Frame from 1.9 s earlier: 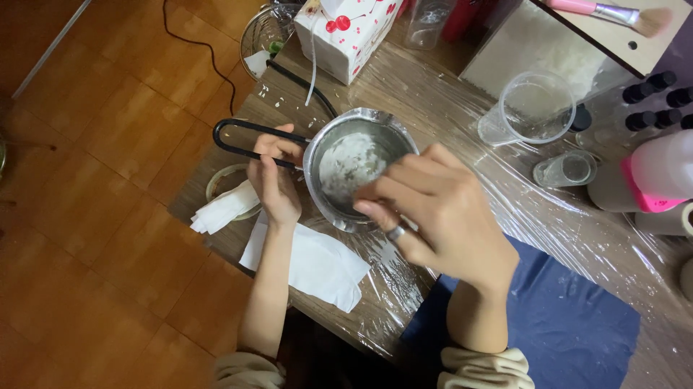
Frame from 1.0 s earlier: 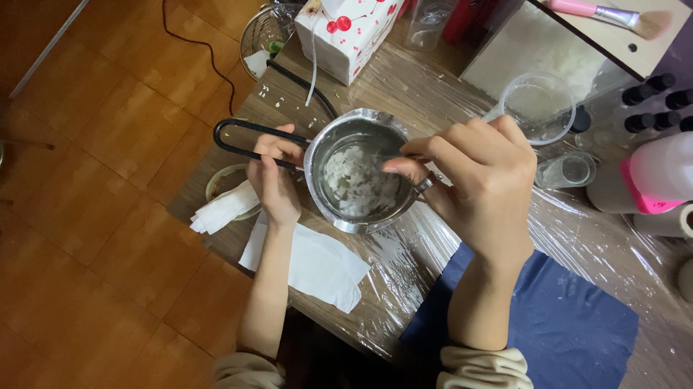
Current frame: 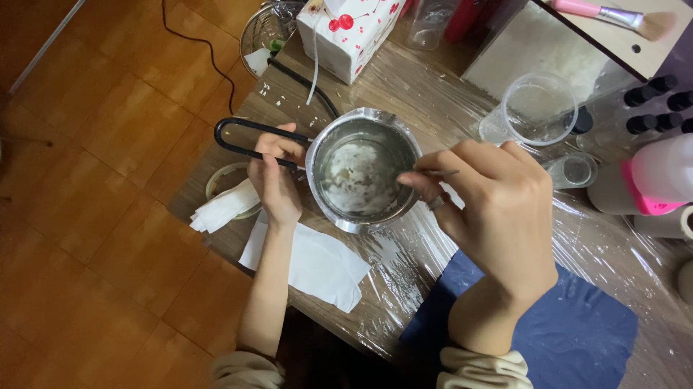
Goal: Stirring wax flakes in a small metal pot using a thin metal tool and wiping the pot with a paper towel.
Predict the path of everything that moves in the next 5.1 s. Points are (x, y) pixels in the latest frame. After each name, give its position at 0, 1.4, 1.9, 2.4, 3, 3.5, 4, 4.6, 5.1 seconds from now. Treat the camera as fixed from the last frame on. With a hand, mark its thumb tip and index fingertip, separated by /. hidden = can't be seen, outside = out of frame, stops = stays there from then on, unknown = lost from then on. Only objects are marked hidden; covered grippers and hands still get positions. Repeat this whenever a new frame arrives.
thin metal stirring tool: (422, 175) (403, 161) (421, 173) (376, 202) (367, 173) (410, 154) (419, 191) (395, 218) (398, 203)
right hand: (400, 172)/(426, 173) (380, 157)/(380, 162) (410, 163)/(420, 176) (364, 205)/(381, 211) (360, 174)/(366, 181) (407, 151)/(397, 154) (419, 188)/(417, 192) (385, 218)/(381, 225) (389, 203)/(386, 211)

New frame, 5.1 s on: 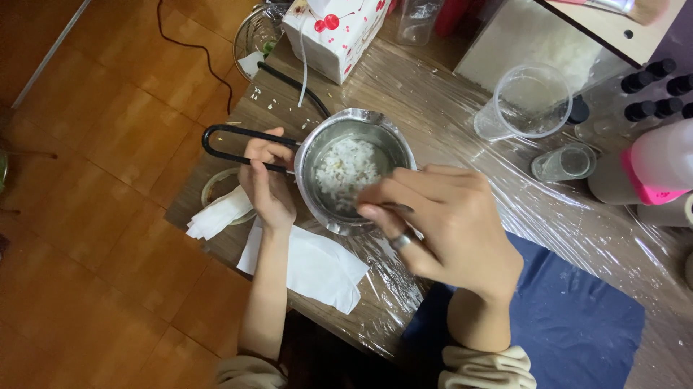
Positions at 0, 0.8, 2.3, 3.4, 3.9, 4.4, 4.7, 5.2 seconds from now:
thin metal stirring tool: (379, 205) (382, 186) (408, 195) (381, 211) (357, 210) (332, 192) (349, 182) (347, 160)
left hand: (254, 163)/(287, 161) (254, 159)/(281, 136) (260, 186)/(279, 160) (254, 187)/(277, 166) (253, 184)/(275, 166) (254, 182)/(274, 163) (257, 179)/(273, 158) (257, 172)/(274, 151)
right hand: (369, 206)/(368, 214) (381, 187)/(376, 198) (405, 197)/(400, 209) (368, 210)/(370, 231) (340, 211)/(345, 225) (333, 203)/(339, 217) (360, 189)/(361, 203) (350, 159)/(345, 165)

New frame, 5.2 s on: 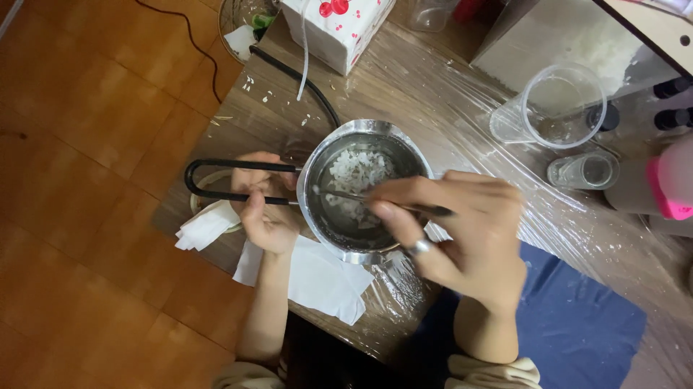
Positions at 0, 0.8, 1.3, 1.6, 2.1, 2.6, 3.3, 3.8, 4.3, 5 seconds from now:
thin metal stirring tool: (374, 201) (379, 188) (399, 184) (400, 183) (419, 174) (414, 203) (430, 215) (366, 251) (413, 202) (373, 249)
right hand: (378, 203)/(369, 204) (367, 189)/(369, 193) (393, 189)/(385, 182) (396, 195)/(387, 184) (409, 179)/(405, 179) (423, 205)/(403, 203) (434, 207)/(429, 221) (371, 258)/(369, 259) (436, 204)/(413, 209) (379, 260)/(389, 259)

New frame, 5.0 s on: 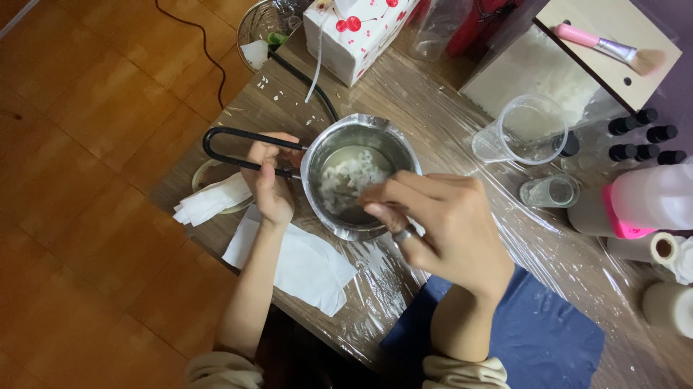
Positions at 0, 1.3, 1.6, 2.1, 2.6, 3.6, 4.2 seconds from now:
small steel pot with black handle: (361, 176) (359, 177) (354, 173) (348, 167) (363, 176) (352, 167) (356, 173)
thin metal stirring tool: (366, 199) (385, 179) (414, 165) hidden hidden (412, 173) (394, 170)
left hand: (268, 163)/(292, 144) (269, 163)/(294, 142) (266, 160)/(290, 143) (258, 159)/(286, 139) (289, 165)/(309, 130) (262, 163)/(275, 117) (314, 282)/(284, 239)
right hand: (371, 204)/(378, 212) (395, 179)/(386, 182) (418, 164)/(411, 171) (436, 186)/(445, 191) (415, 176)/(426, 184) (408, 170)/(392, 176) (415, 149)/(416, 153)

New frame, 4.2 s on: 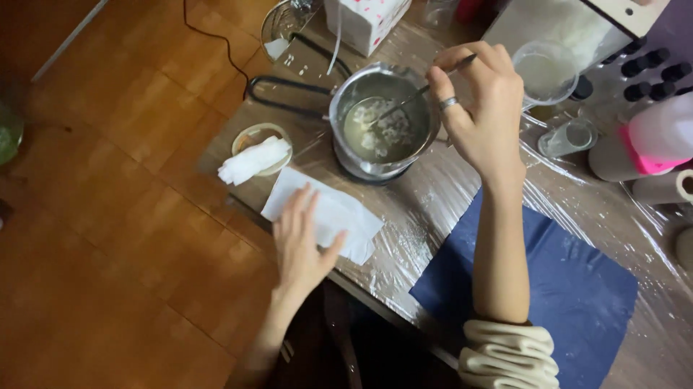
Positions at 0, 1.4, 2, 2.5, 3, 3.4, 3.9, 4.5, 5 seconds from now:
thin metal stirring tool: (419, 94) (432, 143) (429, 139) (426, 137) (431, 129) (430, 125) (426, 117) (425, 110) (424, 110)
flat white paper towel: (324, 214) (286, 149) (295, 146) (301, 146) (308, 160) (308, 159) (314, 155) (309, 135) (311, 113)
left hand: (347, 230)/(318, 192) (266, 184)/(270, 156) (306, 188)/(305, 154) (332, 166)/(322, 145) (340, 169)/(345, 150) (337, 168)/(324, 144) (337, 156)/(330, 132) (328, 140)/(330, 116) (325, 130)/(339, 130)
right hand: (437, 67)/(437, 78) (465, 134)/(455, 117) (465, 131)/(457, 112) (461, 132)/(452, 114) (468, 120)/(451, 106) (471, 113)/(451, 142) (467, 96)/(445, 131) (464, 84)/(449, 122) (463, 86)/(459, 122)

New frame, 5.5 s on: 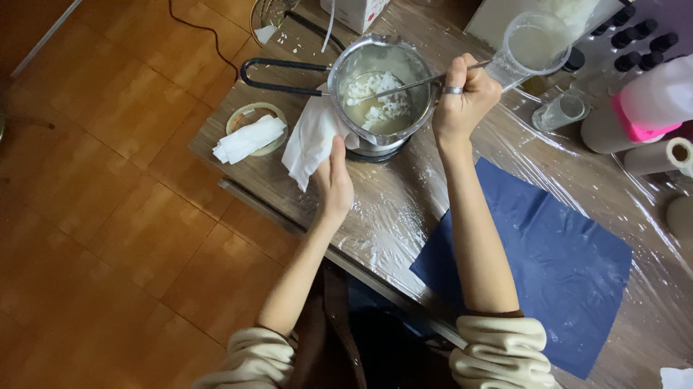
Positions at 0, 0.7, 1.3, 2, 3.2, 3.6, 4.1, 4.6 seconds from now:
thin metal stirring tool: (418, 83) (421, 85) (420, 85) (423, 83) (419, 84) (421, 84) (418, 88) (432, 82)
flat white paper towel: (314, 138) (352, 164) (368, 172) (365, 188) (349, 202) (332, 190) stops
left hand: (339, 140)/(322, 118) (398, 167)/(373, 137) (432, 176)/(393, 142) (345, 189)/(362, 175) (331, 186)/(326, 185) (306, 178)/(304, 171) (298, 186)/(295, 175) (308, 192)/(310, 190)
right hand: (462, 57)/(458, 98) (460, 65)/(455, 104) (459, 67)/(454, 106) (459, 64)/(458, 105) (458, 66)/(454, 107) (457, 66)/(456, 108) (459, 70)/(454, 111) (470, 49)/(448, 72)

